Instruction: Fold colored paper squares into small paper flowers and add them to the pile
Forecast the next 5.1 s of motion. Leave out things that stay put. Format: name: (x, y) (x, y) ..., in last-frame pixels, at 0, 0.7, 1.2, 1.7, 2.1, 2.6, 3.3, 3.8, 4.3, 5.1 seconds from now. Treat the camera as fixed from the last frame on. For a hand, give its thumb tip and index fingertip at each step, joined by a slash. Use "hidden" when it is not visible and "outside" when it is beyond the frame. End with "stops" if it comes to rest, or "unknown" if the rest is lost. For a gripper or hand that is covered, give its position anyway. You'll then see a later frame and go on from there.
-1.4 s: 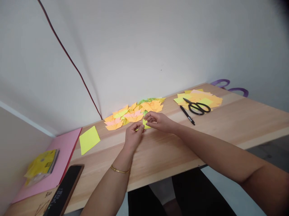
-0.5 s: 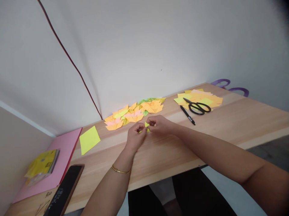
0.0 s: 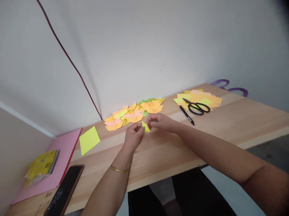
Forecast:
right hand: (152, 126)/(148, 126) (149, 129)/(148, 128) (147, 124)/(150, 123) (145, 126)/(146, 125) (148, 127)/(146, 128) (148, 126)/(146, 124) (148, 126)/(149, 128) (148, 129)/(150, 130) (148, 128)/(149, 129) (146, 128)/(149, 130)

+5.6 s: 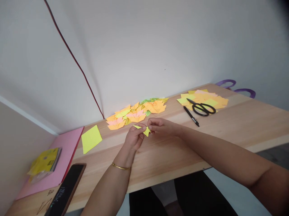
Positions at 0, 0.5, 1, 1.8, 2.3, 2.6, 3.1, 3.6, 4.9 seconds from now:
small folded yellow paper: (144, 130) (145, 126) (144, 128) (144, 128) (145, 128) (146, 129) (145, 128) (145, 127) (147, 122)
left hand: (146, 128)/(145, 129) (145, 124)/(146, 125) (148, 127)/(147, 128) (147, 126)/(147, 126) (146, 125)/(146, 127) (147, 126)/(147, 127) (147, 126)/(147, 126) (146, 125)/(146, 124) (150, 128)/(151, 126)

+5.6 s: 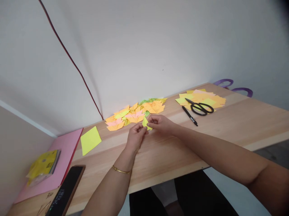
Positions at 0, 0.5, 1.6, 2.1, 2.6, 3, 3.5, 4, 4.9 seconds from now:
small folded yellow paper: (146, 124) (146, 124) (148, 127) (149, 128) (149, 132) (150, 129) (150, 133) (149, 128) (149, 127)
right hand: (148, 125)/(150, 126) (148, 127)/(148, 125) (150, 121)/(150, 124) (150, 125)/(152, 127) (151, 128)/(153, 129) (150, 126)/(152, 127) (152, 130)/(154, 130) (151, 125)/(147, 124) (148, 124)/(150, 125)

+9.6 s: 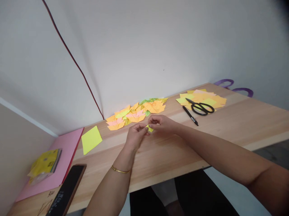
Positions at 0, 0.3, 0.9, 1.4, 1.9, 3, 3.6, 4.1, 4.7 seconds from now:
small folded yellow paper: (150, 128) (150, 130) (150, 128) (150, 129) (150, 131) (148, 127) (144, 123) stops
left hand: (149, 127)/(148, 128) (149, 128)/(149, 129) (147, 126)/(146, 129) (146, 126)/(145, 128) (148, 127)/(148, 129) (147, 127)/(150, 126) (143, 125)/(139, 120) (147, 126)/(147, 124) (148, 126)/(148, 124)

